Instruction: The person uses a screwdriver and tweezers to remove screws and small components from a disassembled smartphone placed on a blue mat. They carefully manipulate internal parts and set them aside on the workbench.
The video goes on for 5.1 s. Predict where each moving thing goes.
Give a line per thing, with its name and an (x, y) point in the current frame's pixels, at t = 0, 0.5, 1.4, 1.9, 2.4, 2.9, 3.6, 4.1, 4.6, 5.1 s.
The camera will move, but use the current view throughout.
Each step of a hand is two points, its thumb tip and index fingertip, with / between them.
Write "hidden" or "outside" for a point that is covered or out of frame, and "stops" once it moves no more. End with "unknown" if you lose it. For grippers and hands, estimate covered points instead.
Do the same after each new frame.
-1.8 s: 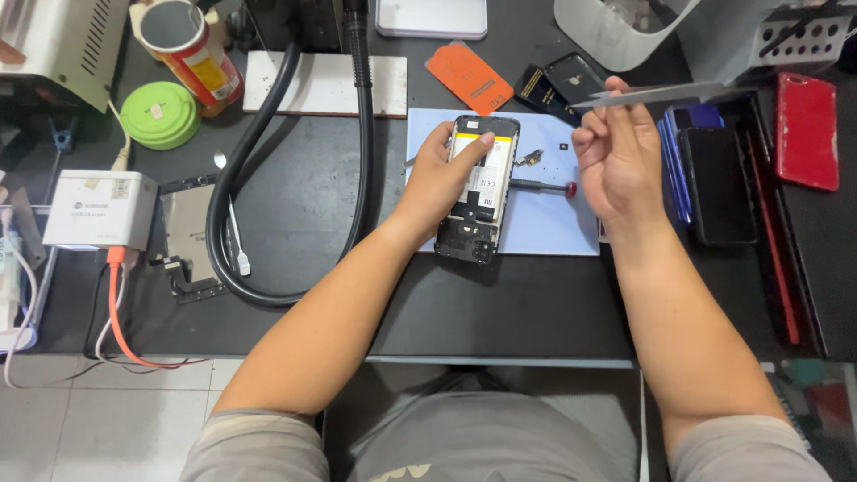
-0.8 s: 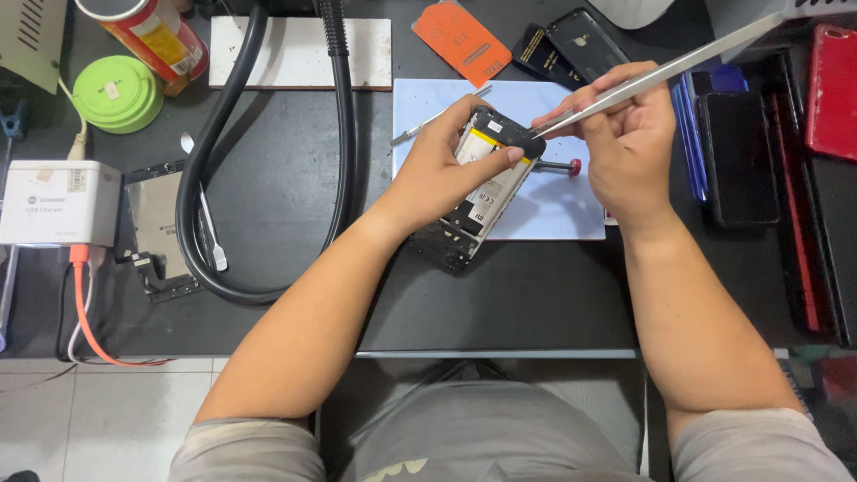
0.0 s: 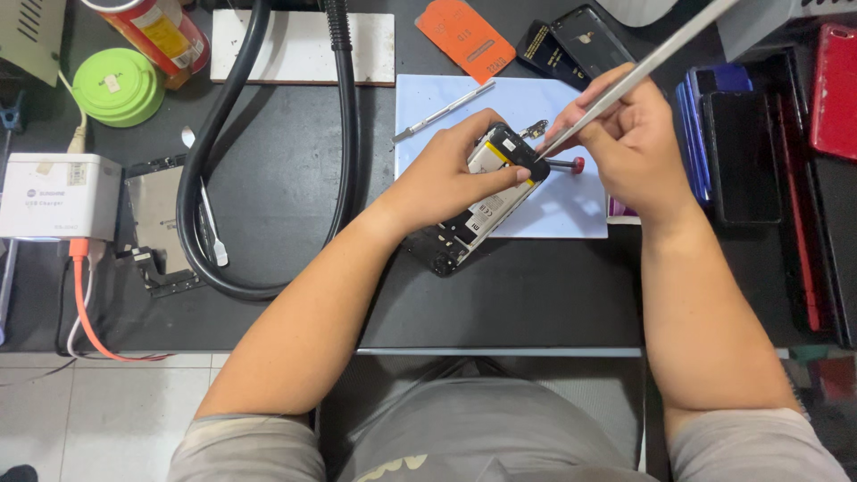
opened smartphone with exposed battery: (478, 198) (483, 200) (482, 203) (480, 203) (482, 206) (480, 207) (479, 208) (482, 210) (473, 186) (462, 164)
metal tweezers: (639, 74) (634, 73) (630, 72) (628, 77) (613, 79) (619, 81) (623, 85) (604, 85) (640, 64) (555, 134)
small black speaker cover with white label: (518, 151) (523, 152) (520, 151) (518, 152) (522, 155) (521, 159) (521, 158) (525, 161) (495, 119) (464, 90)
left hand: (528, 178)/(512, 151) (526, 180)/(519, 134) (527, 173)/(517, 141) (528, 176)/(519, 137) (529, 177)/(525, 142) (529, 183)/(525, 149) (528, 183)/(522, 150) (530, 189)/(526, 152) (509, 143)/(490, 104) (460, 106)/(454, 77)
right hand: (571, 118)/(586, 102) (572, 116)/(584, 99) (577, 104)/(585, 87) (569, 113)/(582, 97) (565, 113)/(572, 100) (569, 119)/(579, 104) (571, 116)/(585, 106) (571, 114)/(571, 105) (622, 107)/(619, 81) (541, 141)/(538, 118)

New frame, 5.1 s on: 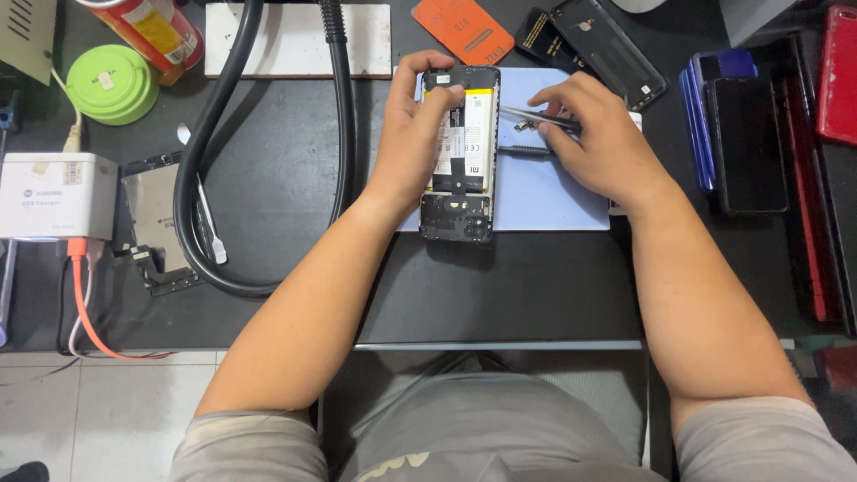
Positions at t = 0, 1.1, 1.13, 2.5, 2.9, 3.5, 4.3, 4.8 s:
opened smartphone with exposed battery: (459, 154) (450, 140) (450, 140) (454, 191) (455, 192) (463, 192) (470, 194) (471, 191)
precision screwdriver with red cap: (533, 151) (553, 112) (564, 107) (543, 149) (545, 149) (547, 108) (551, 99) (546, 112)
small black speaker cover with white label: (461, 78) (445, 66) (445, 66) (483, 135) (485, 136) (490, 133) (501, 134) (494, 130)
left hand: (457, 94)/(451, 64) (483, 112)/(435, 51) (483, 113)/(436, 53) (489, 183)/(481, 120) (492, 186)/(485, 123) (499, 182)/(487, 119) (509, 187)/(499, 124) (511, 179)/(495, 116)
right hand: (540, 129)/(537, 106) (539, 121)/(549, 112) (545, 116)/(554, 106) (528, 157)/(536, 149) (529, 165)/(531, 149) (521, 128)/(561, 80) (541, 121)/(589, 63) (529, 128)/(572, 75)

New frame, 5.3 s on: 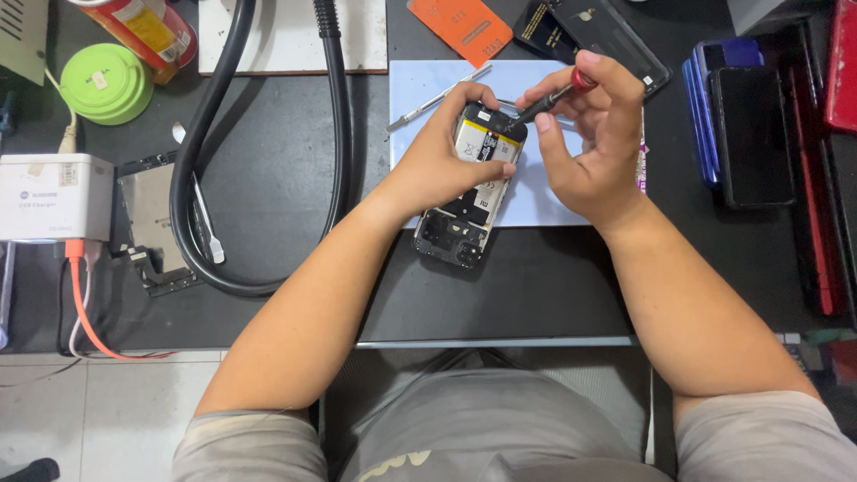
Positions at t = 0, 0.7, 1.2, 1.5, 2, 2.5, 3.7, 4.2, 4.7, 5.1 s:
opened smartphone with exposed battery: (470, 183) (471, 185) (471, 188) (469, 187) (469, 189) (470, 190) (471, 187) (469, 176) (441, 136) (451, 144)
precision screwdriver with red cap: (546, 102) (547, 102) (525, 110) (524, 112) (520, 115) (526, 110) (543, 103) (615, 49) (566, 115) (535, 156)
small black speaker cover with white label: (495, 120) (499, 123) (499, 126) (499, 127) (499, 128) (502, 129) (502, 128) (490, 110) (429, 60) (453, 66)
left hand: (509, 173)/(493, 111) (513, 174)/(499, 112) (511, 180)/(499, 112) (512, 183)/(505, 114) (512, 182)/(504, 115) (512, 184)/(505, 119) (511, 183)/(504, 118) (508, 162)/(488, 94) (471, 102)/(421, 44) (486, 118)/(446, 50)
right hand: (533, 122)/(575, 67) (537, 115)/(600, 67) (528, 122)/(566, 83) (526, 121)/(560, 91) (521, 126)/(556, 92) (544, 118)/(570, 83) (546, 112)/(604, 66) (626, 45)/(697, 20) (554, 104)/(564, 74) (524, 162)/(510, 139)

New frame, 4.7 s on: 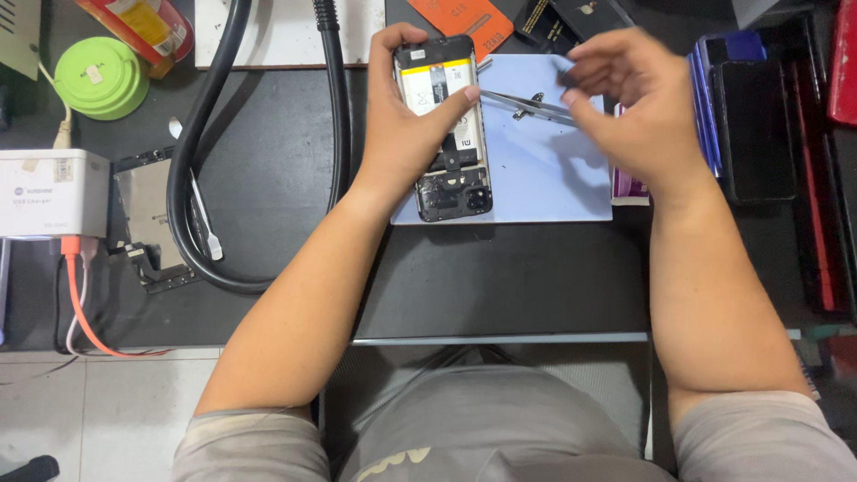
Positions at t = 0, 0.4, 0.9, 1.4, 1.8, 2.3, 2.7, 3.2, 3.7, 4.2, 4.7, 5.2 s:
opened smartphone with exposed battery: (446, 130) (456, 138) (471, 165) (464, 170) (468, 169) (434, 157) (420, 139) (417, 131) (421, 132) (436, 130) (455, 150) (453, 169)
precision screwdriver with red cap: (576, 106) (543, 149) (552, 123) stops
small black speaker cover with white label: (434, 52) (460, 58) (499, 99) (515, 118) (523, 79) (553, 60) (509, 97) (513, 113) (522, 76) (542, 50) (546, 54) (549, 61)
left hand: (477, 95)/(425, 35) (492, 112)/(451, 41) (510, 155)/(493, 82) (506, 161)/(493, 78) (506, 161)/(493, 78) (473, 145)/(455, 66) (455, 118)/(420, 53) (448, 102)/(407, 39) (456, 105)/(414, 39) (475, 108)/(441, 30) (498, 145)/(478, 53) (492, 178)/(490, 63)
right hand: (562, 97)/(572, 66) (530, 156)/(516, 133) (537, 106)/(544, 84) (514, 128)/(515, 111) (532, 105)/(533, 80) (558, 82)/(559, 58) (520, 109)/(521, 90) (509, 117)/(515, 111) (535, 85)/(544, 82) (569, 64)/(557, 59) (574, 74)/(562, 69) (552, 78)/(549, 64)

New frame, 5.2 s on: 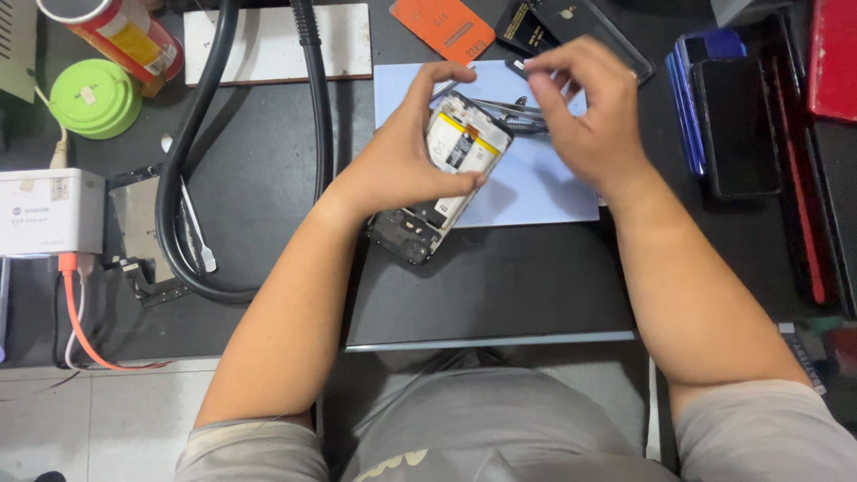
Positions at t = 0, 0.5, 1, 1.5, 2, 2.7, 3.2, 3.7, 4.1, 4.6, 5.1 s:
opened smartphone with exposed battery: (439, 177) (441, 186) (454, 161) (449, 174) (440, 178) (445, 176) (443, 177) stops
small charging port circuit board: (517, 107) (517, 107) (517, 107) (517, 107) (517, 107) (518, 104) (524, 81) (522, 77) (513, 103) (495, 125) (500, 145)
left hand: (477, 184)/(470, 73) (476, 196)/(472, 91) (486, 193)/(478, 104) (482, 213)/(490, 137) (477, 215)/(486, 141) (476, 213)/(486, 137) (477, 211)/(484, 139) (475, 212)/(477, 138) (487, 163)/(476, 108) (478, 129)/(473, 124) (483, 157)/(477, 119)
right hand: (532, 85)/(529, 71) (485, 145)/(468, 107) (522, 109)/(540, 60) (564, 55)/(576, 42) (531, 99)/(529, 88) (536, 96)/(538, 93) (538, 81)/(545, 76) (545, 73)/(539, 62) (529, 97)/(527, 88) (502, 129)/(504, 116) (500, 150)/(489, 127)

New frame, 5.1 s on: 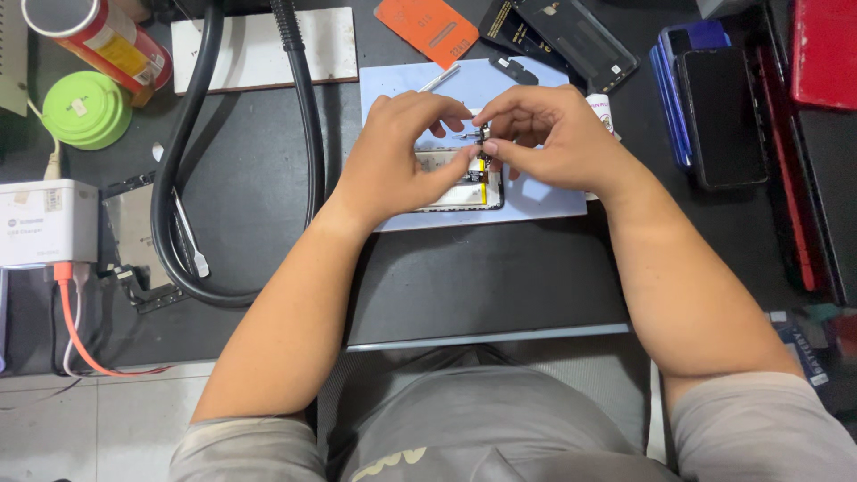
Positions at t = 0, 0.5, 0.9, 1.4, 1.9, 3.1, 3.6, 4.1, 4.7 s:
small charging port circuit board: (485, 143) (487, 135) (482, 133) (485, 150) (493, 173) stops
left hand: (471, 157)/(464, 120) (475, 155)/(466, 129) (471, 140)/(465, 127) (473, 159)/(471, 140) (475, 171)/(471, 153) (482, 195)/(480, 179) (485, 197)/(486, 177) (488, 212)/(486, 174) (493, 213)/(485, 182)
right hand: (488, 150)/(477, 128) (491, 136)/(483, 120) (493, 162)/(490, 145) (498, 164)/(491, 145) (500, 178)/(498, 164) (498, 191)/(496, 154) (502, 184)/(500, 157) (512, 150)/(514, 137) (511, 182)/(513, 157)

